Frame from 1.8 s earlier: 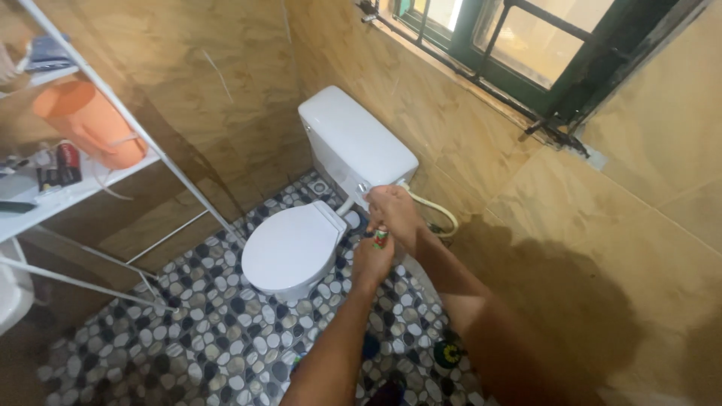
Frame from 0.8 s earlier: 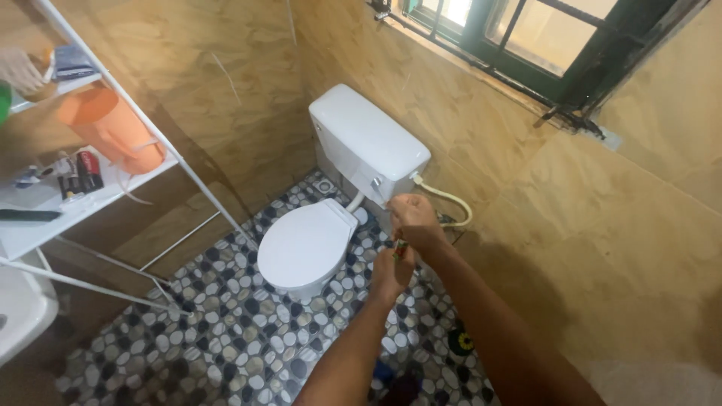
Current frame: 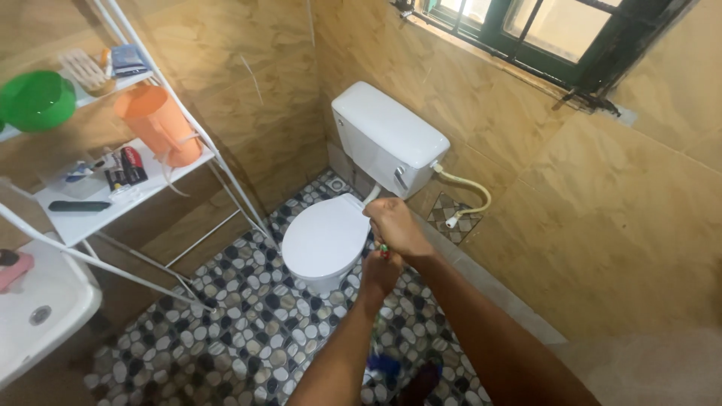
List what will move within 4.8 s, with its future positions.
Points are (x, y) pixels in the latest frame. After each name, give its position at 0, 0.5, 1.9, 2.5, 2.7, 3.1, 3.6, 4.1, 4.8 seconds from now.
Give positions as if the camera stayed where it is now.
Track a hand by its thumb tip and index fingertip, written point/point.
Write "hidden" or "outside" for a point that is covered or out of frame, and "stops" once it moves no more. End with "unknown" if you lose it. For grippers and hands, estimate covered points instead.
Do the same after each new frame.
green-handled broom with blue head: (384, 251) (395, 271) (398, 274) (359, 286) (354, 278) (329, 267) (325, 269) (373, 276) (425, 258)
left hand: (394, 256)/(395, 259) (422, 248)/(417, 245) (410, 273)/(404, 285) (385, 268)/(382, 258) (376, 265)/(372, 256) (350, 255)/(351, 258) (345, 261)/(341, 272) (399, 253)/(394, 245) (445, 258)/(441, 263)
right hand: (366, 209)/(379, 228) (396, 202)/(399, 220) (385, 226)/(395, 244) (344, 242)/(355, 260) (338, 237)/(347, 256) (304, 223)/(315, 244) (298, 227)/(304, 246) (353, 238)/(364, 257) (425, 211)/(434, 234)

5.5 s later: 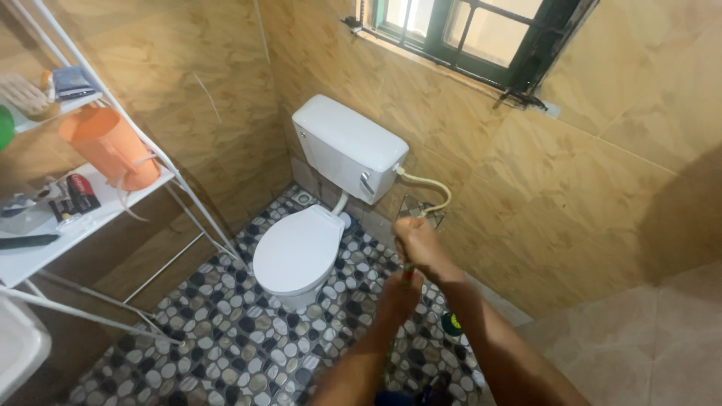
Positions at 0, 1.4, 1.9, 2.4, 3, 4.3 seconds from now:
green-handled broom with blue head: (407, 274) (264, 264) (206, 213) (192, 147) (198, 105) (258, 107)
left hand: (417, 274)/(412, 279) (288, 241)/(282, 237) (235, 181)/(228, 177) (220, 151)/(219, 151) (231, 115)/(232, 111) (282, 122)/(283, 116)
right hand: (395, 227)/(404, 243) (221, 173)/(241, 180) (146, 117)/(180, 136) (140, 97)/(171, 111) (151, 56)/(170, 74) (251, 82)/(257, 82)

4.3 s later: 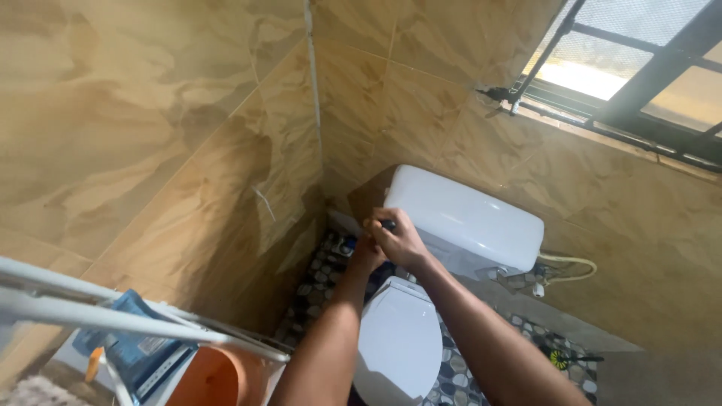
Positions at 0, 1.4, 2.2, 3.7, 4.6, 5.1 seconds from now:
green-handled broom with blue head: (372, 239) (346, 246) (325, 270) (331, 253) (341, 263) (346, 269)
left hand: (396, 243)/(389, 230) (360, 233)/(355, 245) (340, 250)/(335, 251) (368, 234)/(363, 231) (351, 246)/(342, 236) (362, 256)/(357, 268)
right hand: (376, 224)/(379, 217) (328, 208)/(346, 228) (309, 250)/(311, 263) (336, 224)/(345, 246) (316, 246)/(330, 263) (323, 235)/(339, 255)

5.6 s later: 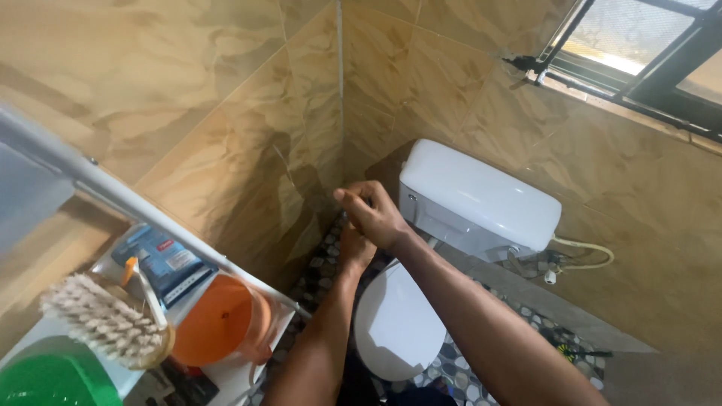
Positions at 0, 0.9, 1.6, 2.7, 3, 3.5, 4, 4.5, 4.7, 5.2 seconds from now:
green-handled broom with blue head: (357, 223) (367, 297) (369, 355) outside outside outside outside outside outside outside
left hand: (381, 215)/(371, 204) (379, 269)/(373, 267) (374, 316)/(369, 320) (321, 388)/(315, 383) (305, 399)/(296, 391) outside/(285, 405) outside/(280, 401) outside outside outside
right hand: (339, 193)/(352, 217) (351, 282)/(367, 299) (344, 343)/(365, 359) outside outside outside outside outside outside outside

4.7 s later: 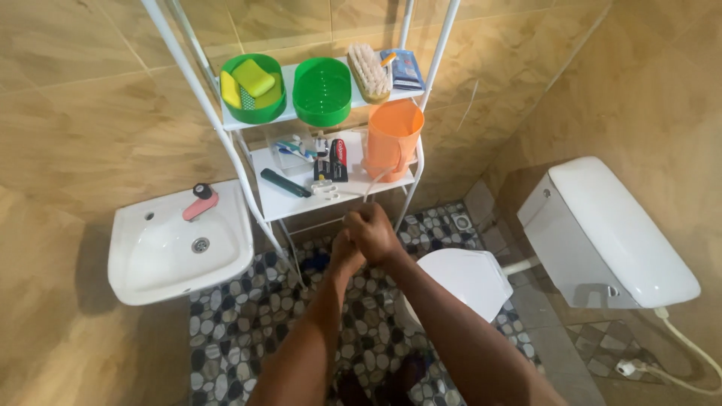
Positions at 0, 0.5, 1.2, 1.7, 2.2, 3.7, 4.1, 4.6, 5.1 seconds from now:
green-handled broom with blue head: (336, 253) (369, 235) (393, 247) (390, 287) hidden (372, 313) (325, 294) (353, 298) (326, 266)
left hand: (373, 233)/(369, 231) (380, 233)/(378, 247) (412, 241)/(409, 251) (410, 254)/(406, 254) (400, 253)/(392, 238) (382, 287)/(375, 288) (357, 266)/(352, 255) (373, 259)/(366, 255) (352, 261)/(347, 254)
right hand: (348, 217)/(353, 232) (351, 194)/(356, 211) (381, 203)/(380, 220) (376, 231)/(385, 250) (366, 250)/(374, 265) (338, 288)/(366, 309) (308, 276)/(331, 293) (324, 232)/(337, 260) (343, 251)/(347, 274)

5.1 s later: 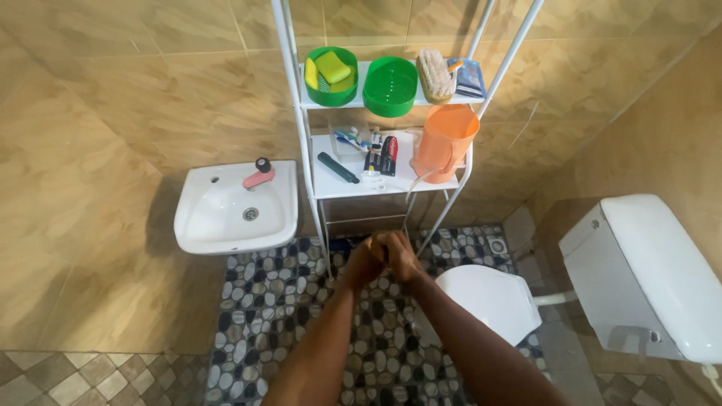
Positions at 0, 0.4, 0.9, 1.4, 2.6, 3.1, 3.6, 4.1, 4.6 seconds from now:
green-handled broom with blue head: (363, 247) (372, 251) (401, 275) (394, 276) (330, 275) (247, 270) (228, 275) (227, 255) (234, 270)
left hand: (386, 250)/(382, 244) (406, 256)/(393, 249) (417, 275)/(410, 288) (425, 263)/(421, 257) (350, 270)/(347, 281) (291, 249)/(292, 255) (279, 256)/(276, 259) (277, 254)/(276, 248) (264, 260)/(257, 258)
right hand: (384, 232)/(383, 254) (389, 220)/(392, 243) (392, 216)/(404, 245) (402, 233)/(411, 260) (306, 229)/(312, 249) (224, 218)/(230, 242) (201, 227)/(211, 248) (202, 247)/(213, 262) (197, 282)/(205, 289)

